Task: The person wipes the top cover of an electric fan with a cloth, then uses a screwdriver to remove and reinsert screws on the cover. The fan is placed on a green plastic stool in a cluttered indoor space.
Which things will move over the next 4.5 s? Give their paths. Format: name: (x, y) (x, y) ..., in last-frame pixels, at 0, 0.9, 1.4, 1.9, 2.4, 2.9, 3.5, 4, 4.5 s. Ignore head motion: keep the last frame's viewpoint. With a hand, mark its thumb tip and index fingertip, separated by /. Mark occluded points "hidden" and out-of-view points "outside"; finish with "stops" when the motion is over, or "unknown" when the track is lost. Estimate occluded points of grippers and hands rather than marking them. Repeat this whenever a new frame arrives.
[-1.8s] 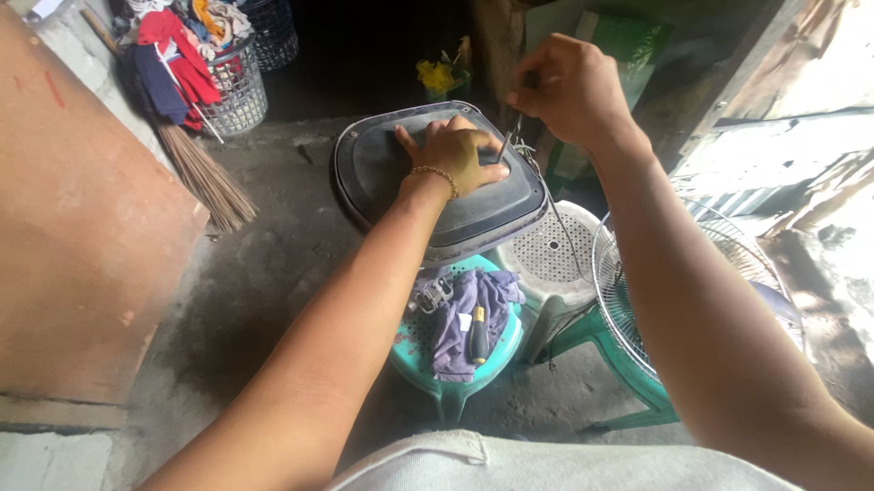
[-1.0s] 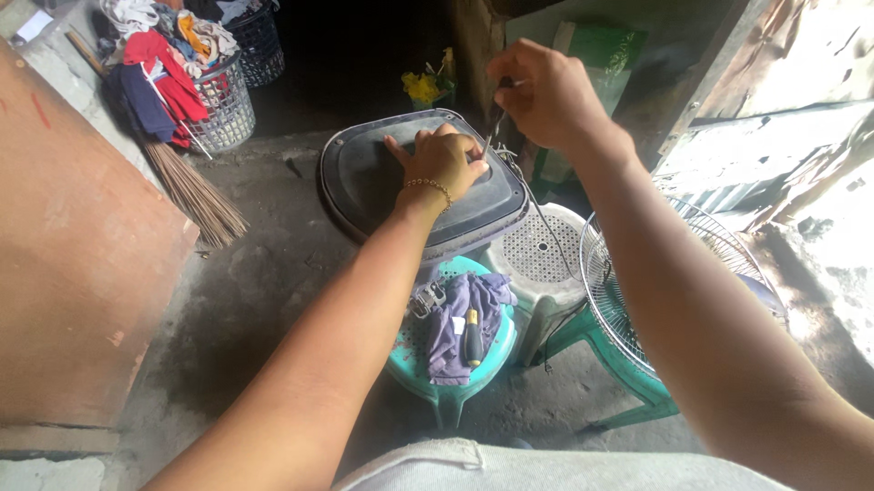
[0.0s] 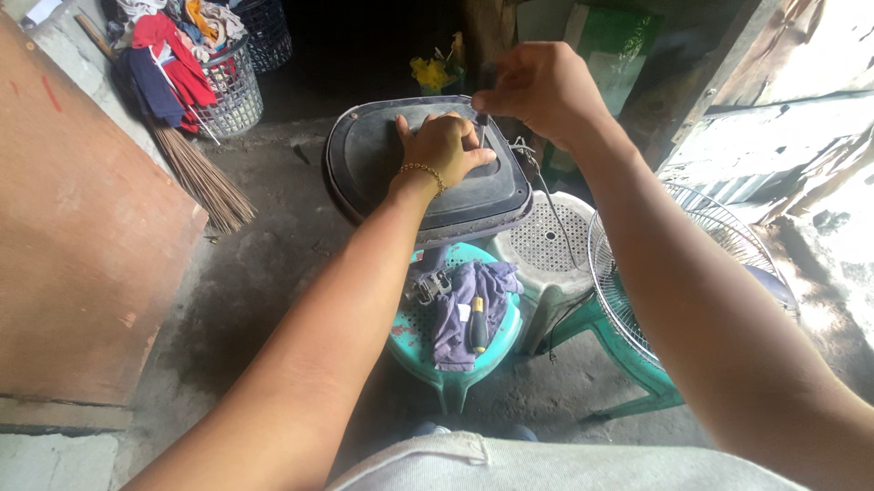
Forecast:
black-handled screwdriver: (483, 106) (511, 103) (509, 101) (497, 103) (502, 106) (499, 103) (494, 103) (497, 105) (488, 107)
left hand: (492, 160)/(470, 160) (480, 171)/(482, 155) (479, 170)/(483, 155) (482, 172)/(483, 161) (488, 166)/(482, 155) (488, 163)/(482, 155) (497, 167)/(485, 157) stops
right hand: (485, 102)/(501, 71) (518, 83)/(522, 54) (517, 80)/(521, 52) (496, 86)/(496, 53) (500, 83)/(501, 59) (500, 78)/(494, 55) (483, 79)/(478, 55) (497, 81)/(489, 55) (491, 78)/(469, 56)

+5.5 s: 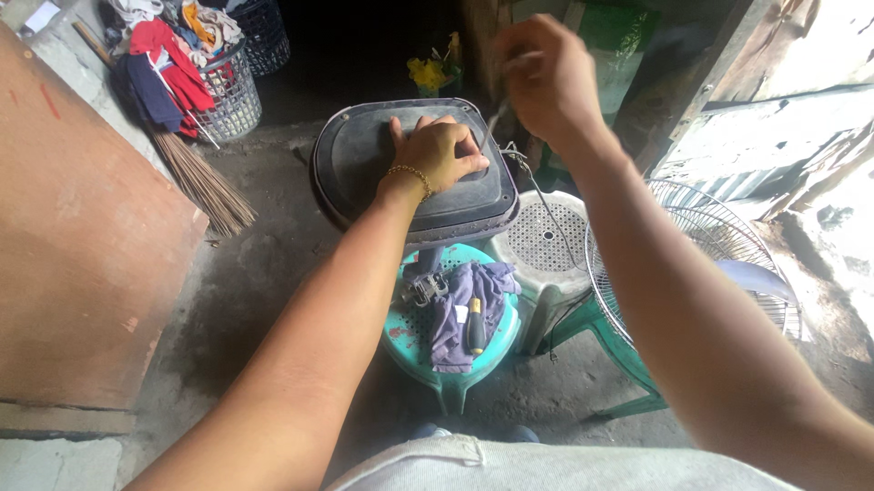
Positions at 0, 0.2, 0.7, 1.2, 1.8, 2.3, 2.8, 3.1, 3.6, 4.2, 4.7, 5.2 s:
black-handled screwdriver: (503, 106) (518, 148) (550, 233) (556, 230) (553, 226) hidden hidden hidden (535, 331) (526, 341) (552, 301) (493, 121)
left hand: (484, 169)/(469, 163) (476, 173)/(483, 163) (481, 162)/(468, 156) (470, 146)/(470, 149) (484, 142)/(463, 151) (444, 101)/(442, 132) (423, 168)/(418, 152) (448, 176)/(430, 166) (481, 239)/(460, 162) (474, 231)/(455, 166) (481, 235)/(460, 169) (477, 191)/(428, 168)
right hand: (521, 58)/(506, 35) (574, 34)/(566, 36) (484, 187)/(501, 197) (486, 190)/(502, 193) (482, 190)/(501, 183) (468, 166)/(483, 159) (481, 140)/(476, 138) (547, 153)/(557, 157) (503, 298)/(506, 295) (519, 308)/(516, 311) (557, 271)/(562, 271) (502, 78)/(505, 81)

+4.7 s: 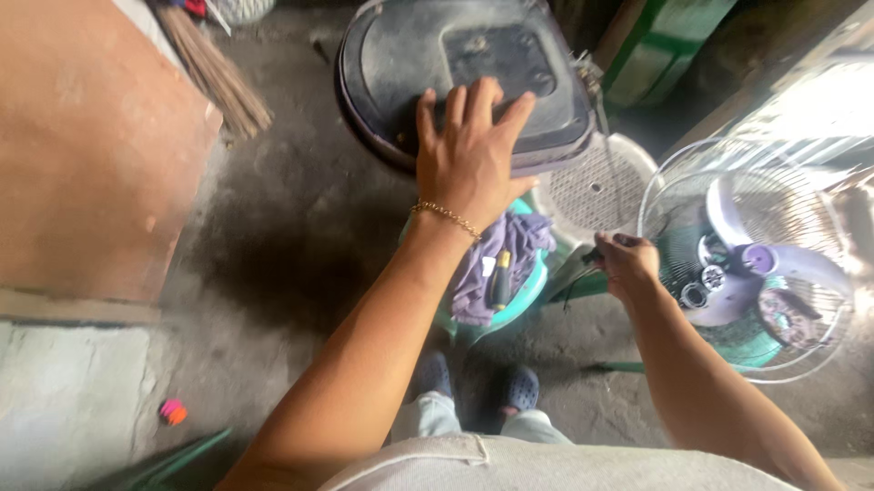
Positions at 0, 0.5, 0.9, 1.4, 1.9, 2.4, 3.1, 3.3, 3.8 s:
electric fan body with dark oval base: (464, 82) (463, 89) (472, 91) (474, 90) (472, 91) (469, 95) (475, 96) (473, 106) (485, 119)
black-handled screwdriver: (587, 263) (586, 32) (542, 24) (541, 19) (528, 21) (520, 23) (527, 27) (519, 48) (520, 73)
left hand: (537, 185)/(528, 97) (548, 130)/(487, 90) (527, 121)/(478, 67) (526, 122)/(478, 70) (525, 123)/(477, 72) (529, 128)/(474, 71) (530, 126)/(479, 77) (523, 112)/(498, 68) (500, 100)/(505, 79)
right hand: (601, 231)/(605, 232) outside outside outside outside outside outside outside outside

